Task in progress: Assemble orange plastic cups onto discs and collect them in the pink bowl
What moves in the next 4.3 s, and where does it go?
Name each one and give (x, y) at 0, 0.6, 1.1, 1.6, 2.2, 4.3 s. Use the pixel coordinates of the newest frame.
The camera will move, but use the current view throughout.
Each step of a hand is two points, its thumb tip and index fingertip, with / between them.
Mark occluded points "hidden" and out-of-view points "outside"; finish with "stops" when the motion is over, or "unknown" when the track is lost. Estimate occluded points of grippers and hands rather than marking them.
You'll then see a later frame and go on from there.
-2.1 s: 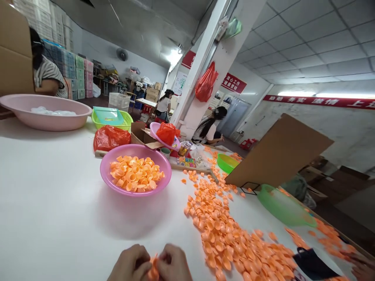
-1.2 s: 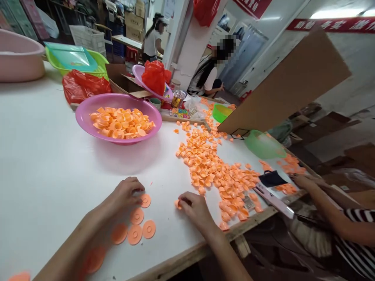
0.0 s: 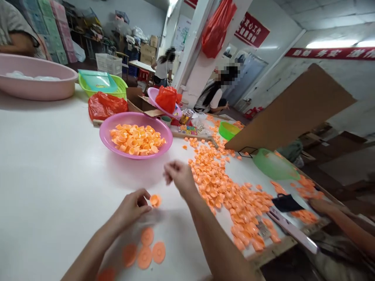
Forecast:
orange plastic cup: (155, 201) (146, 211) hidden hidden hidden hidden
orange plastic cup: hidden hidden (198, 182) (182, 217) (166, 219) (167, 201)
orange plastic disc: (147, 236) (147, 236) (147, 236) (152, 229) (157, 221) hidden
orange plastic disc: (159, 252) (159, 252) (159, 252) (159, 252) (159, 252) (153, 228)
left hand: (150, 207)/(152, 203) (138, 204)/(141, 205) (143, 226)/(148, 227) (147, 227)/(155, 223) (153, 222)/(157, 220) (148, 227)/(148, 228)
right hand: (165, 169)/(167, 173) (150, 210)/(145, 208) (201, 184)/(197, 183) (188, 221)/(184, 219) (168, 217)/(169, 219) (178, 204)/(169, 196)

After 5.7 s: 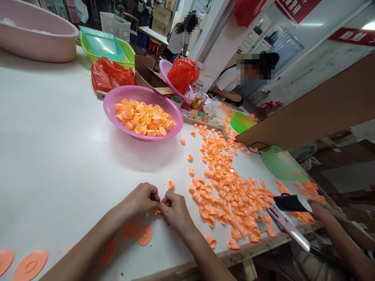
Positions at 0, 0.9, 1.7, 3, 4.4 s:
orange plastic cup: (171, 185) (171, 185) (171, 185) (153, 203) (160, 194)
orange plastic cup: (159, 207) (158, 218) (149, 208) hidden hidden
orange plastic disc: (157, 211) (155, 214) (148, 206) hidden hidden
orange plastic disc: (131, 229) hidden hidden (149, 208) (159, 195)
left hand: (155, 204)/(155, 205) (163, 226)/(162, 208) (153, 212)/(156, 201) (146, 207)/(152, 206) (160, 196)/(160, 202)
right hand: (163, 206)/(163, 208) (167, 219)/(161, 222) (157, 213)/(154, 219) (156, 207)/(157, 208) (164, 197)/(163, 200)

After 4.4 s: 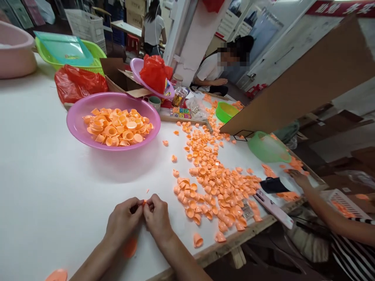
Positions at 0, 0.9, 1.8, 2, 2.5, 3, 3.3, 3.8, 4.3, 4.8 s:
orange plastic cup: (175, 173) (153, 205) (144, 223) (141, 223) (141, 222) hidden hidden hidden hidden hidden
orange plastic cup: (174, 158) (174, 158) (174, 158) (174, 158) (174, 158) (167, 165) (145, 225) (148, 231) (145, 227) hidden
orange plastic disc: (129, 247) (129, 249) (142, 224) (141, 225) (141, 225) hidden hidden hidden hidden hidden
orange plastic disc: hidden hidden hidden hidden hidden outside (121, 248) (141, 234) (141, 230) hidden
left hand: (142, 205)/(142, 211) (122, 248)/(131, 239) (135, 228)/(141, 226) (136, 227)/(140, 225) (134, 227)/(133, 235) (86, 234)/(95, 225) (117, 251)/(125, 244) (143, 233)/(144, 230) (137, 229)/(138, 236) (95, 263)/(98, 231)
right hand: (146, 205)/(145, 208) (150, 206)/(150, 203) (143, 221)/(144, 227) (144, 221)/(145, 227) (144, 221)/(141, 226) (166, 164)/(165, 162) (146, 222)/(145, 223) (147, 227)/(149, 232) (145, 229)/(147, 235) (140, 208)/(146, 213)

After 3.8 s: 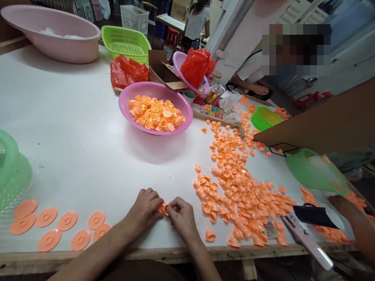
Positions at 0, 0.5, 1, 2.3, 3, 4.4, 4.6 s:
orange plastic cup: hidden hidden (165, 191) (199, 167) (191, 166) (168, 162) (166, 162)
orange plastic disc: hidden hidden hidden (160, 178) (163, 176) (166, 163) (164, 163)
left hand: (162, 210)/(163, 207) (158, 204)/(158, 209) (128, 216)/(132, 193) (151, 176)/(155, 173) (161, 170)/(160, 172) (165, 164)/(167, 164) (165, 163)/(167, 164)
right hand: (167, 205)/(168, 210) (165, 206)/(167, 212) (166, 187)/(169, 193) (201, 169)/(199, 165) (192, 166)/(189, 163) (169, 165)/(168, 167) (168, 164)/(166, 167)

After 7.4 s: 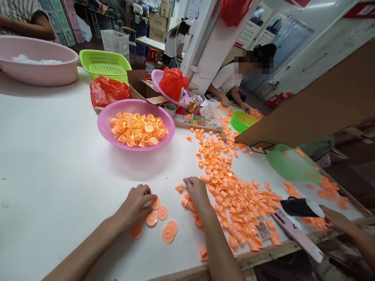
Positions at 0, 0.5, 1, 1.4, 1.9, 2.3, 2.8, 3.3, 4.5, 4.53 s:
orange plastic cup: (179, 188) (175, 187) (153, 193) (154, 189) hidden hidden hidden hidden hidden hidden
orange plastic cup: hidden hidden hidden (183, 199) (183, 199) (173, 198) (150, 195) (150, 192) hidden hidden
orange plastic cup: hidden hidden hidden hidden (185, 217) (185, 217) (185, 217) (185, 217) (161, 212) (161, 212)
orange plastic disc: (155, 203) (154, 194) (150, 193) (152, 189) hidden hidden hidden hidden hidden hidden
orange plastic disc: (152, 219) (152, 219) (152, 219) (152, 219) (152, 219) (150, 204) (147, 194) (148, 192) hidden hidden
left hand: (146, 206)/(155, 204) (150, 194)/(154, 193) (152, 194)/(155, 190) (152, 191)/(149, 197) (148, 137)/(144, 127) (148, 206)/(154, 205) (147, 195)/(147, 200) (149, 193)/(150, 195) (157, 213)/(159, 216) (157, 213)/(160, 215)
right hand: (186, 179)/(183, 184) (178, 185)/(174, 184) (157, 191)/(157, 193) (155, 189)/(156, 194) (194, 191)/(189, 191) (176, 195)/(173, 197) (155, 193)/(153, 198) (153, 193)/(149, 197) (166, 209)/(166, 213) (166, 209)/(166, 213)

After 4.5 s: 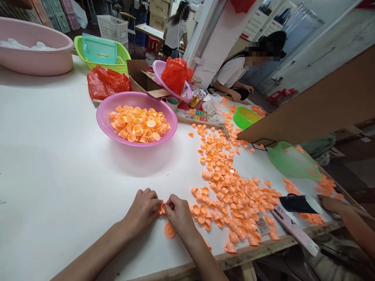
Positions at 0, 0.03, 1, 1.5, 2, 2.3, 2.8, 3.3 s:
orange plastic cup: hidden hidden (189, 212) (185, 197) (148, 206) (144, 205) (146, 204) hidden
orange plastic disc: (137, 226) (137, 226) (137, 226) (147, 208) (146, 207) (144, 206) (145, 206) hidden
left hand: (159, 209)/(161, 211) (159, 209)/(162, 211) (145, 138)/(143, 128) (142, 217)/(150, 205) (146, 208)/(149, 204) (145, 208)/(149, 201) (143, 205)/(143, 210) (157, 153)/(155, 144)
right hand: (168, 205)/(168, 209) (168, 205)/(168, 209) (194, 215)/(184, 210) (180, 190)/(180, 192) (152, 204)/(151, 208) (151, 205)/(149, 208) (151, 203)/(147, 206) (191, 199)/(187, 197)

